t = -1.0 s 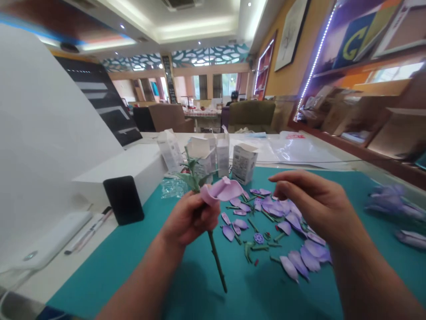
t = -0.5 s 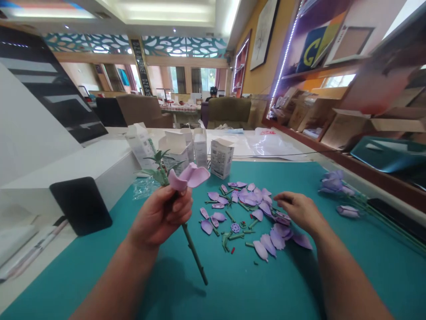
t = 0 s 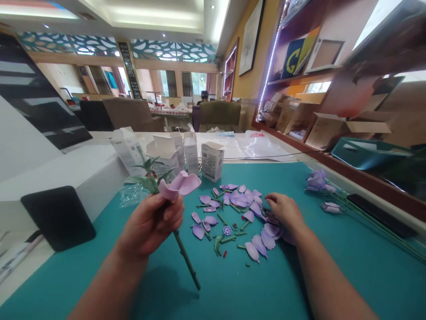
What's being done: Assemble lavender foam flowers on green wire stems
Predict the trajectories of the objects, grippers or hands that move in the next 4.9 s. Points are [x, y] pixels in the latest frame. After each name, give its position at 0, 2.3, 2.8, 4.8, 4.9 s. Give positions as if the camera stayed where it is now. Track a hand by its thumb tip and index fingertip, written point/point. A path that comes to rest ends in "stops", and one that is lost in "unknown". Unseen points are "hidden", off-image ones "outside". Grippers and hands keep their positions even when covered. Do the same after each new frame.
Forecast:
lavender flower on leafy green stem: [168, 204] [176, 228] [178, 227] [175, 223] [170, 219]
lavender petal: hidden [217, 212] [208, 228] hidden [205, 217]
left hand: [171, 193]/[168, 213] [186, 238]/[183, 243] [193, 237]/[188, 240] [191, 237]/[186, 241] [184, 231]/[188, 229]
right hand: [268, 200]/[263, 200] [224, 212]/[215, 211] [216, 221]/[216, 224] unknown

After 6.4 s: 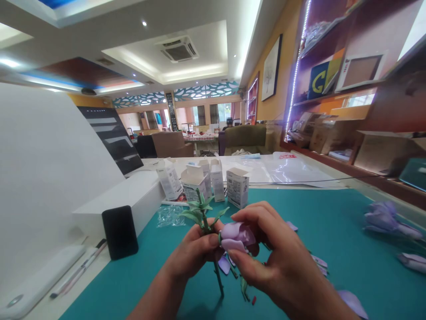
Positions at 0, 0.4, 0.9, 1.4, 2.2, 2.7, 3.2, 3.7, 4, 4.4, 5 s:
lavender flower on leafy green stem: [210, 233] [210, 233] [210, 233] [208, 233] [214, 218] [220, 221] [227, 216] [228, 223] [226, 221] [222, 222] [219, 223]
left hand: [221, 238]/[220, 241] [220, 239]/[219, 243] [220, 239]/[218, 244] [218, 237]/[216, 243] [222, 218]/[220, 216] [231, 212]/[227, 222] [229, 220]/[238, 226] [223, 210]/[214, 200] [219, 215]/[212, 207] [213, 195]/[215, 207] [217, 203]/[218, 214]
right hand: [238, 245]/[232, 229] [238, 248]/[231, 231] [236, 248]/[231, 234] [234, 250]/[231, 226] [215, 266]/[218, 280] [220, 262]/[226, 278] [222, 258]/[221, 270] [225, 254]/[225, 265] [225, 255]/[224, 266] [222, 260]/[221, 271] [222, 263]/[221, 274]

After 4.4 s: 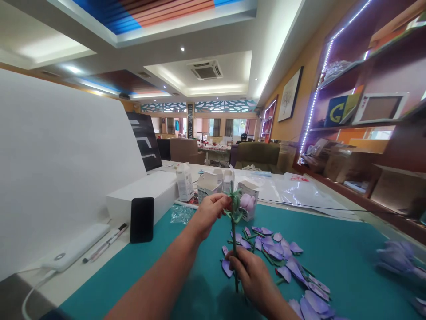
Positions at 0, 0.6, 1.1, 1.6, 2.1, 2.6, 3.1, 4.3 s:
lavender flower on leafy green stem: [234, 222] [231, 222] [234, 221] [235, 224] [232, 224] [211, 217] [211, 249] [201, 266]
left hand: [232, 196]/[232, 207] [235, 203]/[233, 213] [225, 192]/[222, 198] [225, 193]/[230, 190] [237, 207]/[236, 194] [222, 203]/[225, 194] [232, 244]/[238, 244] [194, 270]/[191, 266]
right hand: [231, 255]/[228, 265] [230, 258]/[227, 268] [230, 258]/[225, 264] [230, 258]/[225, 264] [229, 260]/[221, 263] [243, 246]/[237, 240] [246, 244]/[243, 247] [229, 269]/[232, 276]

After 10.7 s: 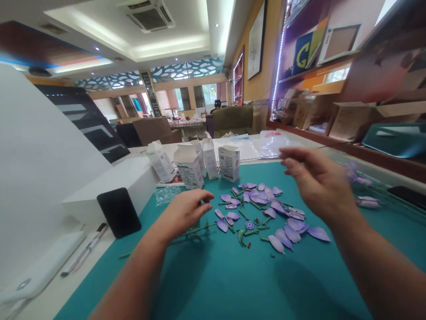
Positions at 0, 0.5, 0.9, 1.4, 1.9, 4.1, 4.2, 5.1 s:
left hand: [211, 206]/[215, 200] [202, 225]/[210, 216] [200, 226]/[212, 221] [204, 224]/[214, 223] [205, 225]/[215, 222] unknown
right hand: [291, 160]/[285, 149] [288, 170]/[282, 169] [290, 184]/[284, 185] [278, 198]/[278, 202] [278, 196]/[276, 199] [259, 213]/[257, 214] [259, 213]/[257, 215] [227, 220]/[222, 221]

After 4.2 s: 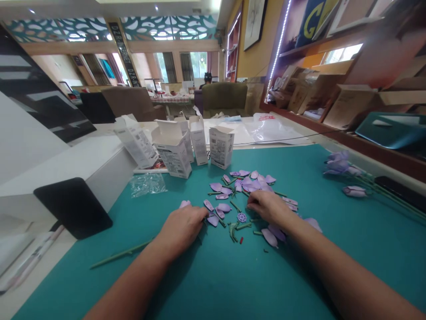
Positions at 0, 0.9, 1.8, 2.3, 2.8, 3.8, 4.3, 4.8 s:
small round purple flower hub: hidden hidden hidden hidden hidden hidden [208, 194] [222, 194]
right hand: [251, 205]/[249, 206] [217, 215]/[212, 216] [221, 207]/[218, 208] [276, 177]/[270, 178] [242, 178]/[240, 178] [240, 185]/[238, 184] [210, 194]/[211, 193] [251, 201]/[245, 202]

